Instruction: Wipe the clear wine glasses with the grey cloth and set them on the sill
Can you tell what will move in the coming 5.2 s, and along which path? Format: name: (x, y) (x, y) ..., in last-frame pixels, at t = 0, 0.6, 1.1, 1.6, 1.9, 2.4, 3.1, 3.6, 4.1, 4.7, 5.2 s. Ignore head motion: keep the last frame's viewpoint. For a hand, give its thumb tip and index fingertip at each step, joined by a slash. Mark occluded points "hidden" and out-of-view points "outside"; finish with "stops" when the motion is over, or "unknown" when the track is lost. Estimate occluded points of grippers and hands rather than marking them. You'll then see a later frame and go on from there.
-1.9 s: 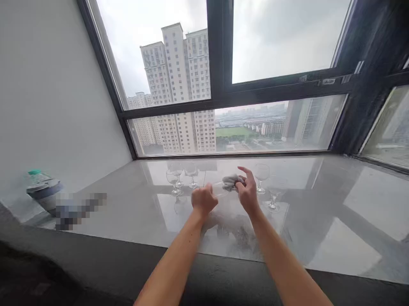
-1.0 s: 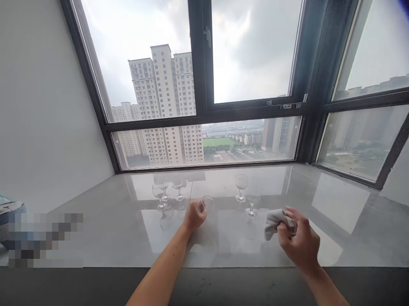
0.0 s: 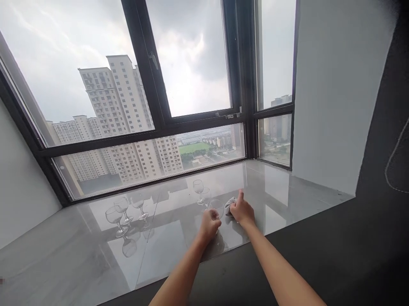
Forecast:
grey cloth: (230, 207) (231, 206) (232, 208) (233, 208) (234, 207) (240, 203) (171, 206) (168, 209) (165, 207) (165, 208) (169, 208)
clear wine glass: (116, 219) (116, 219) (116, 219) (116, 224) (148, 212) (159, 213) (162, 214) (161, 210) (152, 211) (160, 210) (158, 209)
left hand: (221, 221)/(216, 219) (219, 223)/(208, 217) (141, 222)/(139, 226) (125, 221)/(118, 222) (150, 219)/(150, 218) (155, 222)/(157, 220) (158, 222)/(160, 219) (158, 217)/(159, 217) (152, 217)/(150, 210) (158, 217)/(159, 210) (157, 218)/(157, 211)
right hand: (236, 203)/(240, 190) (237, 203)/(239, 192) (237, 202)/(240, 193) (236, 201)/(241, 193) (237, 201)/(242, 193) (243, 205)/(251, 194) (173, 204)/(180, 196) (169, 206)/(173, 198) stops

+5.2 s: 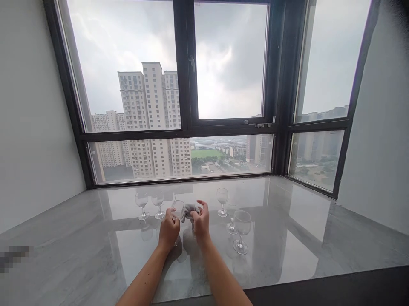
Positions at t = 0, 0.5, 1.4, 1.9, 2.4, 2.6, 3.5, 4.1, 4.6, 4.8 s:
grey cloth: (190, 212) (188, 219) (190, 219) (188, 221) (190, 219) (230, 233) (264, 229) stops
clear wine glass: (177, 210) (175, 212) (175, 213) (174, 214) (176, 210) (176, 209) (178, 213) (206, 207) (211, 203) (211, 203)
left hand: (175, 219)/(176, 211) (173, 222)/(175, 214) (174, 223)/(174, 215) (174, 221)/(174, 213) (176, 222)/(177, 213) (178, 221)/(178, 215) (183, 222)/(182, 226) (207, 216)/(206, 218) (173, 210)/(172, 210) (161, 209)/(152, 207)
right hand: (192, 212)/(197, 202) (192, 219)/(194, 206) (192, 221)/(193, 209) (192, 221)/(194, 207) (193, 222)/(196, 208) (234, 239)/(241, 227) (270, 229)/(269, 219) (269, 229)/(266, 216) stops

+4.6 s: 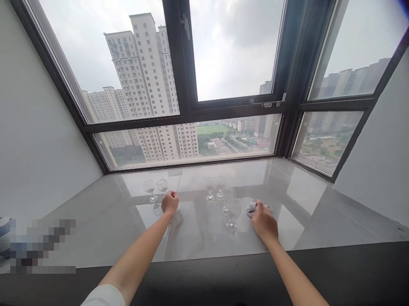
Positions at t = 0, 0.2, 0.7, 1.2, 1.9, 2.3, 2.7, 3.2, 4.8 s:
grey cloth: (253, 210) (253, 211) (253, 211) (251, 209) (182, 204) (185, 190) (181, 200) (185, 192) (181, 202)
clear wine glass: (162, 188) (162, 189) (168, 196) (173, 200) (176, 201) (174, 198) (173, 198) (174, 197) (166, 198)
left hand: (176, 196)/(176, 195) (167, 194)/(159, 192) (173, 201)/(173, 203) (178, 207)/(177, 209) (179, 207)/(179, 208) (178, 207)/(178, 207) (177, 206)/(178, 207) (178, 205)/(177, 208) (175, 204)/(177, 203)
right hand: (258, 211)/(257, 202) (258, 210)/(257, 202) (258, 210)/(257, 202) (258, 210)/(256, 201) (188, 208)/(186, 196) (190, 193)/(193, 183) (185, 200)/(185, 189) (189, 192)/(193, 184) (185, 207)/(182, 193)

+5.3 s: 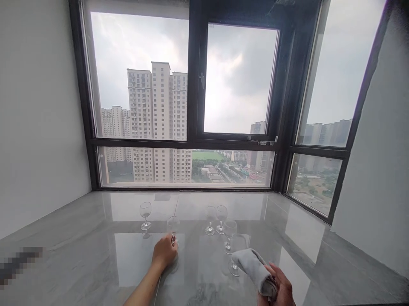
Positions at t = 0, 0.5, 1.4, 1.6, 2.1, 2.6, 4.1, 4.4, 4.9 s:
grey cloth: (254, 269) (267, 253) (266, 253) (267, 252) (267, 252) (268, 253) (271, 254) stops
clear wine glass: (173, 229) (174, 228) (209, 236) (210, 236) (216, 237) stops
clear wine glass: (146, 214) (146, 214) (146, 214) (146, 214) (146, 214) (146, 214) (149, 213) (160, 226) (168, 225)
left hand: (173, 241)/(174, 242) (174, 243)/(175, 243) (204, 252)/(207, 254) (207, 256)/(210, 258) (210, 261)/(216, 262) (211, 260)/(214, 257) (154, 215)/(151, 215) (162, 228)/(162, 227) (170, 233)/(169, 236)
right hand: (261, 279)/(267, 261) (271, 260)/(273, 246) (274, 260)/(276, 248) (274, 259)/(275, 248) (274, 259)/(276, 249) (275, 259)/(277, 249) (274, 257)/(282, 250) stops

